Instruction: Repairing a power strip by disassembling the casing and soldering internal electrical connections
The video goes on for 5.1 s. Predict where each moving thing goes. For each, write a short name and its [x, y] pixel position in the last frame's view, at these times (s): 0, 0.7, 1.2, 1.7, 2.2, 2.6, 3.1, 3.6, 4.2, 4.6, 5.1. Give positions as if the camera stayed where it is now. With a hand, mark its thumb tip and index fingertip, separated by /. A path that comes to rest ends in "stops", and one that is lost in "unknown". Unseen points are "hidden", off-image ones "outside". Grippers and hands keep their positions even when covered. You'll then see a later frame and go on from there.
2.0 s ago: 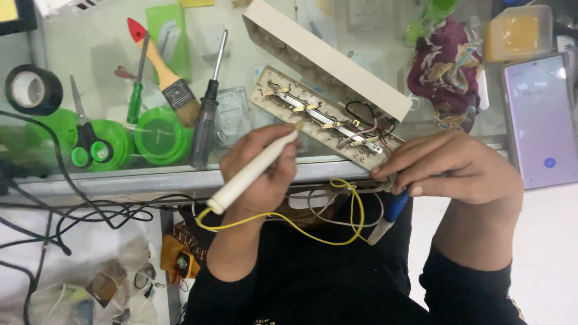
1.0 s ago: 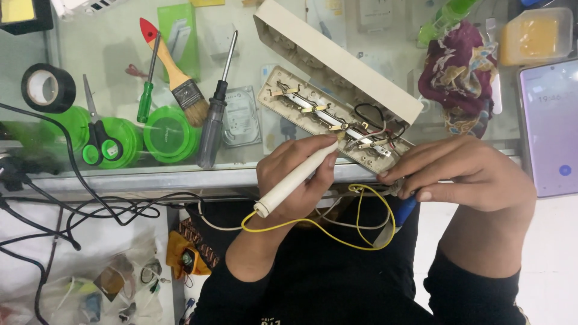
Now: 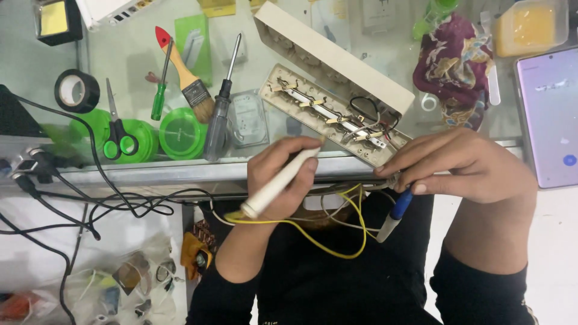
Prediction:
white tester probe with yellow wire: [281, 181] [297, 179] [285, 110] [289, 113] [284, 117] [294, 118] [284, 118] [268, 111] [255, 122] [261, 125] [260, 124]
blue tester probe: [397, 210] [394, 204] [396, 203] [396, 198] [393, 195] [392, 197] [389, 196] [386, 198] [387, 197] stops
left hand: [314, 159]/[315, 145] [322, 155]/[322, 143] [320, 102]/[319, 108] [322, 104]/[319, 113] [324, 107]/[320, 112] [326, 107]/[323, 114] [316, 106]/[314, 114] [299, 96]/[295, 105] [288, 105]/[290, 107] [294, 110]/[295, 112] [293, 108]/[294, 112]
right hand: [413, 189]/[397, 188] [413, 189]/[390, 185] [411, 190]/[392, 187] [412, 186]/[394, 186] [411, 186]/[392, 183] stops

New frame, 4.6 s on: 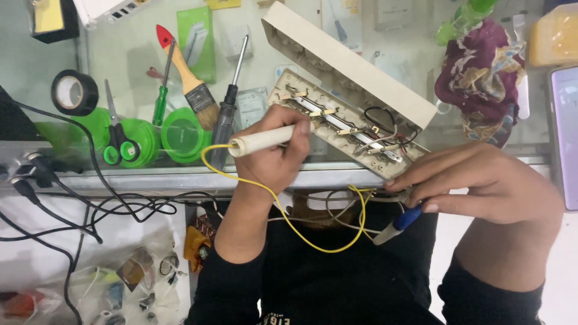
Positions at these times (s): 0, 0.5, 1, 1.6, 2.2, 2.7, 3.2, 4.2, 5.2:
white tester probe with yellow wire: [268, 139] [267, 138] [266, 138] [259, 140] [299, 184] [317, 143] [355, 144] [333, 129] [317, 123]
left hand: [305, 124]/[305, 125] [303, 122]/[303, 124] [303, 124]/[302, 128] [299, 125]/[300, 131] [335, 167]/[334, 158] [358, 149]/[342, 142] [374, 155]/[362, 140] [360, 143]/[356, 136] [352, 158]/[335, 104]

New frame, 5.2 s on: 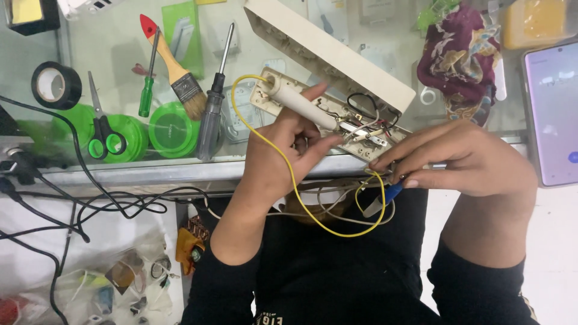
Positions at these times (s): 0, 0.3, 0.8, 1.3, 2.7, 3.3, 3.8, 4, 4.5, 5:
white tester probe with yellow wire: [302, 105] [294, 88] stops
blue tester probe: [388, 195] [388, 194] [392, 199] [362, 214] [358, 213] [351, 215] [353, 209] [354, 208] [348, 211] [214, 135]
white power plug with cord: hidden [388, 175] [402, 177] [410, 200] [403, 211] [405, 208] [403, 208] [404, 209] [400, 211] [429, 168]
left hand: [338, 139]/[320, 86] [318, 126]/[293, 68] [348, 249]/[347, 231] [350, 232]/[363, 198] [359, 219]/[350, 206] [354, 222]/[347, 210] [356, 214]/[349, 204] [358, 214]/[348, 203] [349, 219]/[342, 209] [247, 123]/[251, 107]
right hand: [407, 187]/[391, 180] [405, 186]/[390, 179] [414, 190]/[398, 183] [405, 214]/[410, 181] [395, 228]/[407, 174] [399, 228]/[409, 175] [398, 228]/[405, 178] [396, 226]/[405, 176] [399, 227]/[404, 177] [392, 168]/[409, 135]

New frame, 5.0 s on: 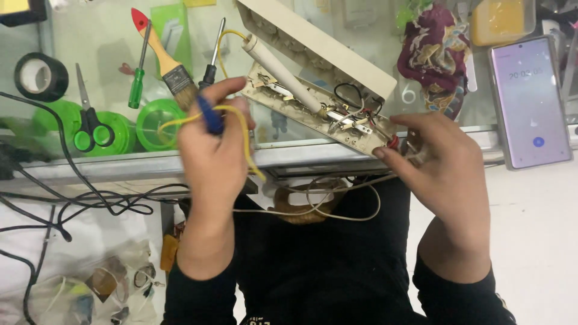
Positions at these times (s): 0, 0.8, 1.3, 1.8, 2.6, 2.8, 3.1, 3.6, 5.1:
white tester probe with yellow wire: [284, 77] [294, 53] [292, 59] [311, 64] [293, 60] stops
blue tester probe: [210, 117] [303, 100] [302, 101] [312, 103] [200, 175] [143, 181] [200, 174] [271, 240] [301, 202]
white power plug with cord: [414, 151] [405, 150] [406, 152] [406, 152] [415, 152] [402, 178] [361, 190] [335, 197] [340, 205]
left hand: [243, 105]/[246, 91] [317, 76]/[312, 74] [317, 76]/[311, 73] [330, 83]/[310, 86] [204, 192]/[190, 167] [146, 195]/[138, 176] [190, 191]/[186, 163] [266, 244]/[268, 223] [314, 207]/[302, 188]
right hand: [380, 153]/[394, 120] [370, 163]/[388, 118] [371, 163]/[387, 117] [370, 161]/[387, 117] [384, 157]/[410, 117] [380, 177]/[402, 162] [337, 190]/[343, 176] [316, 206]/[322, 181] [326, 228]/[348, 167]

